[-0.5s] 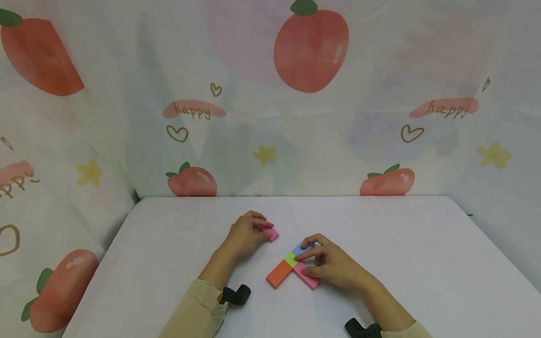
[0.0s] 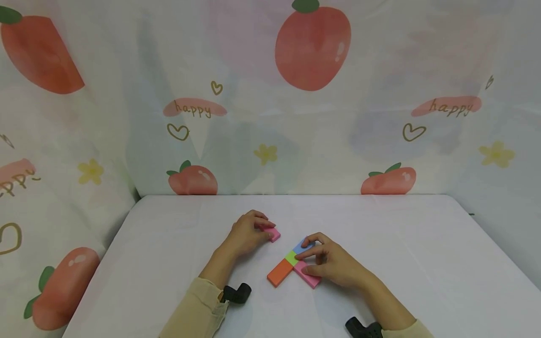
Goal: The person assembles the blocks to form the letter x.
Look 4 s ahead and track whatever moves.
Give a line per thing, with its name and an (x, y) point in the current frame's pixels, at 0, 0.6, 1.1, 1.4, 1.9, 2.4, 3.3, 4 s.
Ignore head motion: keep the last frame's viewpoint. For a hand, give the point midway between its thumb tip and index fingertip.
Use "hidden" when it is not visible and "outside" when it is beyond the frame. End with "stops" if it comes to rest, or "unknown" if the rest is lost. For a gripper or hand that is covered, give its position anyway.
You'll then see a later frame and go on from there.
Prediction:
pink rectangular block: (270, 231) (271, 235) (272, 236) (273, 237) (274, 239) (275, 241) stops
left hand: (283, 230) (285, 233) (286, 235) (287, 236) (288, 237) (290, 239) stops

